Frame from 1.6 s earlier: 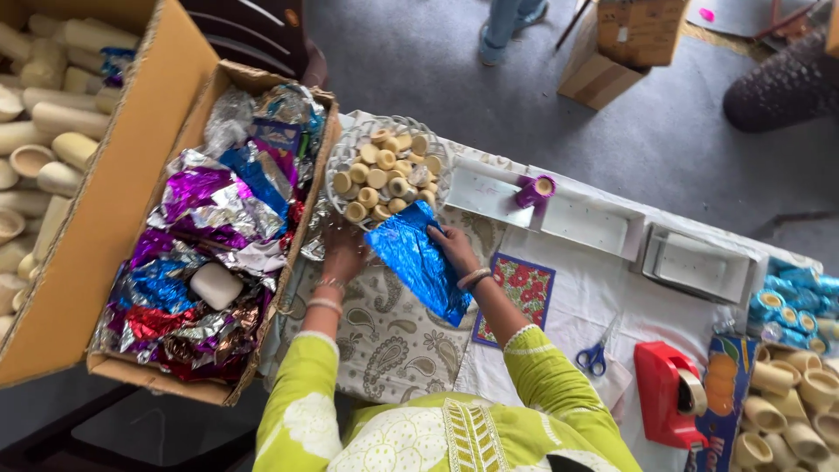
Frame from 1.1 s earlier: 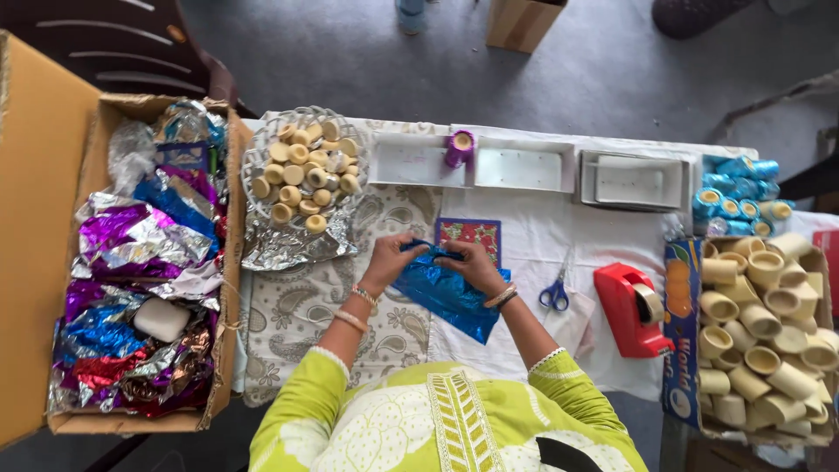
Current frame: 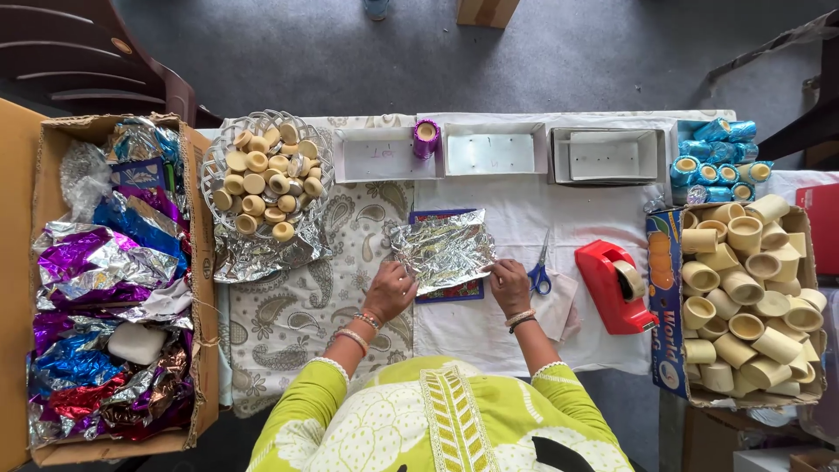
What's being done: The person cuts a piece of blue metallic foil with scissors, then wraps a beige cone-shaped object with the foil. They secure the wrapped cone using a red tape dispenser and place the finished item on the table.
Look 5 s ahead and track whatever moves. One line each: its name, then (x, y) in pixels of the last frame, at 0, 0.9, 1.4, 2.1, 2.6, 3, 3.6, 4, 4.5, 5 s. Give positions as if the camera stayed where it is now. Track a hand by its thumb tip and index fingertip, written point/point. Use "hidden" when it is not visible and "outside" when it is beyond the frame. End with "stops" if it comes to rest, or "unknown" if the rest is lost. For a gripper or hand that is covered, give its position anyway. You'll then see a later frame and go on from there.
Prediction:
beige hollow cone: hidden hidden hidden hidden outside outside (393, 251) (438, 252) (420, 249) (440, 246)
pale pink cloth: (557, 307) (557, 307) (557, 307) hidden hidden hidden (557, 308) (561, 302) (427, 248) (460, 255)
left hand: (416, 290)/(408, 290) (441, 298)/(431, 252) (415, 321)/(424, 295) (14, 369)/outside (27, 392)/(5, 387) outside (367, 232)/(367, 225) (433, 227)/(435, 231) (419, 235)/(433, 227) (458, 255)/(434, 226)
right hand: (493, 272)/(485, 270) (448, 266)/(451, 239) (450, 278)/(454, 235) (471, 282)/(476, 240) (473, 286)/(478, 244) (466, 287)/(477, 246) (541, 287)/(559, 270) (558, 301)/(571, 298) (436, 259)/(428, 234) (450, 255)/(436, 250)

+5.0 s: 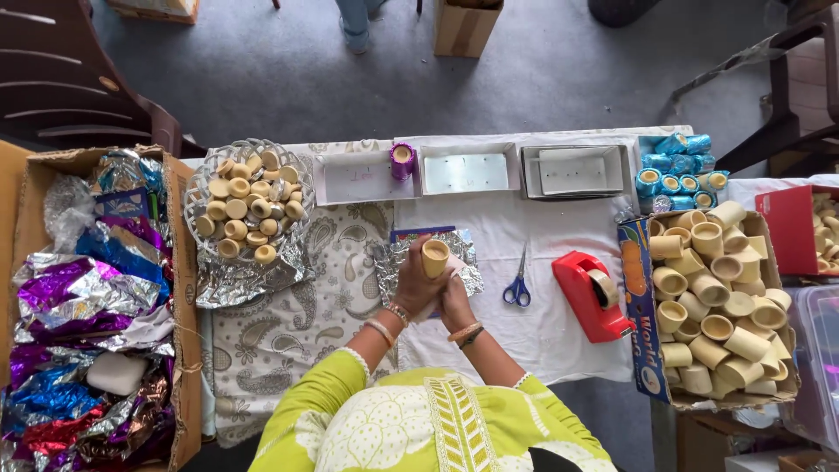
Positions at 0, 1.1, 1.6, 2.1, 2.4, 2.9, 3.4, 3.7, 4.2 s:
blue and silver foil sheet: (427, 262) (427, 262) (427, 262) (427, 262) (427, 262) (443, 258) (445, 255) (453, 247) (449, 255)
beige hollow cone: (434, 258) (425, 264) (420, 261) (412, 258) (429, 265) (437, 257) (439, 264) (435, 264) (442, 262)
pale pink cloth: (454, 266) (455, 279) (436, 244) (497, 292) (560, 284) (542, 289) stops
left hand: (452, 267)/(426, 239) (422, 272)/(427, 250) (410, 243)/(412, 238) (424, 247)/(404, 229) (434, 248)/(421, 241) (442, 247)/(430, 234) (430, 260)/(418, 251) (427, 257)/(415, 256) (405, 276)/(408, 264)
right hand: (444, 268)/(430, 263) (454, 268)/(445, 265) (433, 260)/(427, 251) (500, 291)/(496, 280) (553, 289)/(563, 290) (473, 275)/(487, 257) (483, 243)/(483, 226) (438, 284)/(440, 255) (447, 279)/(456, 259)

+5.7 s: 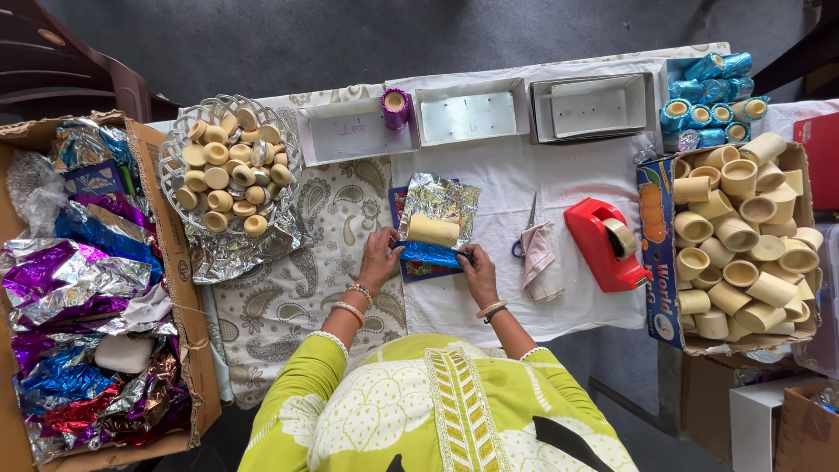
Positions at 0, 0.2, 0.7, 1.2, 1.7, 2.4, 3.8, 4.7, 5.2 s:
left hand: (402, 249)/(398, 238) (403, 250)/(396, 240) (408, 271)/(414, 261) (410, 270)/(410, 263) (406, 264)/(413, 255) (420, 235)/(418, 230) (433, 231)/(430, 224) (431, 231)/(413, 223) (430, 228)/(412, 219)
right hand: (457, 256)/(460, 252) (458, 260)/(464, 249) (451, 273)/(442, 261) (440, 276)/(443, 267) (451, 269)/(447, 261) (464, 243)/(448, 225) (457, 236)/(447, 223) (459, 236)/(451, 222) (497, 235)/(495, 223)

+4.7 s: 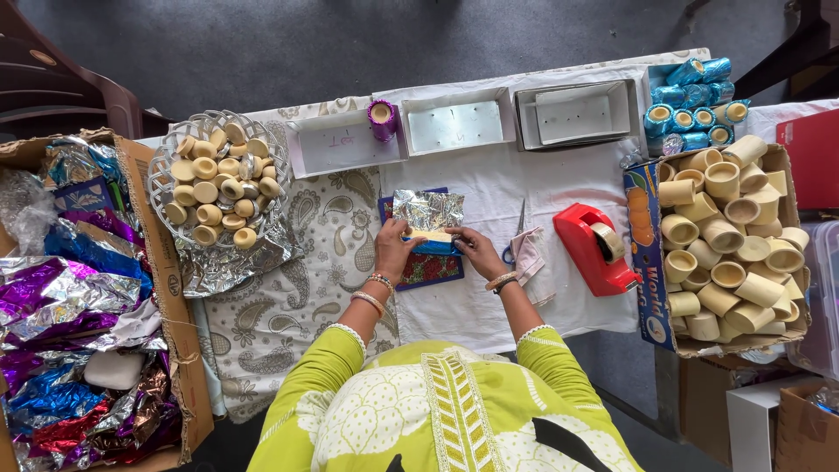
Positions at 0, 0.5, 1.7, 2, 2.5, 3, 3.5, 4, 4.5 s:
red tape dispenser: (594, 249) (594, 249) (614, 233) (608, 219) (602, 221) stops
clear tape piece: hidden hidden hidden hidden (624, 235) (625, 239) (611, 256) (575, 281) (440, 244)
right hand: (454, 243)/(445, 230) (492, 241)/(489, 229) (597, 254)/(641, 255) (596, 238)/(634, 241) (617, 243)/(623, 244) (627, 248)/(629, 249) (618, 260)/(625, 263) (586, 274)/(589, 273) (448, 250)/(453, 247)

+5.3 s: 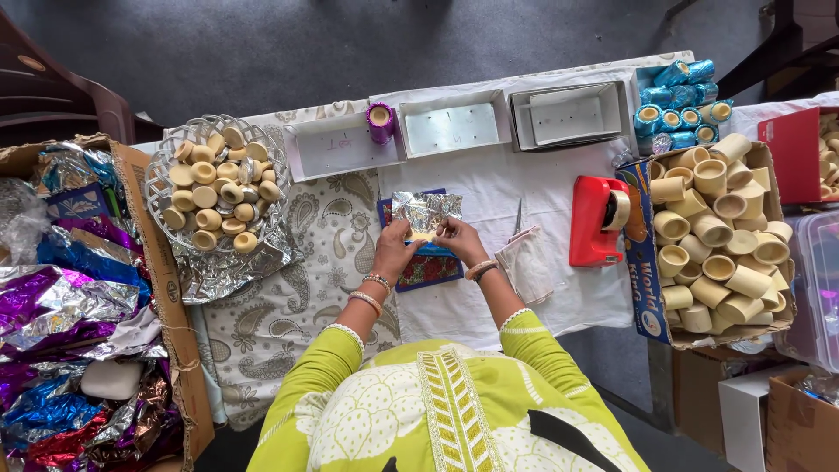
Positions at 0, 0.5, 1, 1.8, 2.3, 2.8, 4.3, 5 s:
blue and silver foil sheet: (427, 220) (426, 223) (426, 235) (421, 241) (423, 242) (423, 236) (421, 223) (423, 218)
beige hollow cone: (425, 237) (428, 239) (426, 237) (421, 241) (423, 242) (423, 236) (421, 223) (423, 218)
left hand: (423, 242)/(408, 233) (425, 243)/(410, 235) (425, 239)/(390, 203) (412, 246)/(412, 234) (408, 253)/(410, 248) (408, 252)/(412, 246) (399, 244)/(406, 229) (410, 237)/(422, 219)
right hand: (436, 239)/(440, 232) (445, 214)/(451, 202) (435, 219)/(434, 211) (439, 251)/(428, 232) (442, 250)/(434, 243) (442, 254)/(437, 245) (449, 236)/(437, 220) (467, 236)/(464, 229)

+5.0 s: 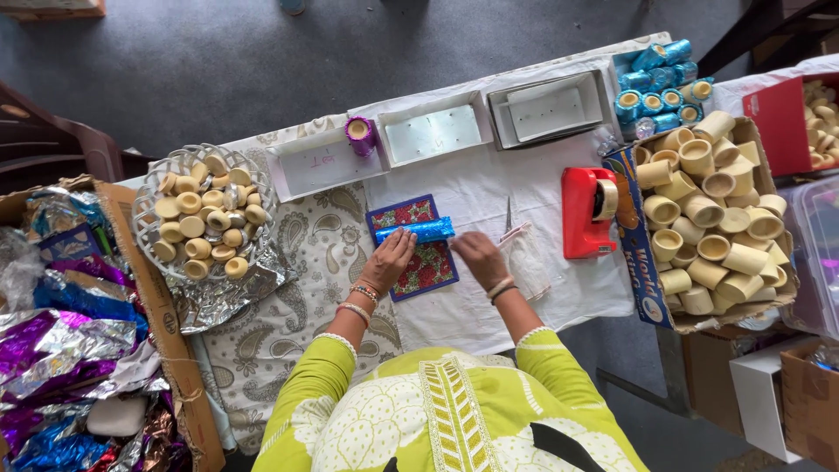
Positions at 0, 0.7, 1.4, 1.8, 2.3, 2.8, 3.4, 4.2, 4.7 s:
clear tape piece: hidden (610, 235) (605, 254) (604, 258) (539, 280) (431, 234) (431, 232) hidden hidden
right hand: (459, 247)/(456, 240) (610, 240)/(613, 238) (614, 252)/(619, 257) (609, 259)/(610, 259) (542, 275)/(546, 272) (430, 232)/(431, 233) (428, 232)/(431, 230) stops

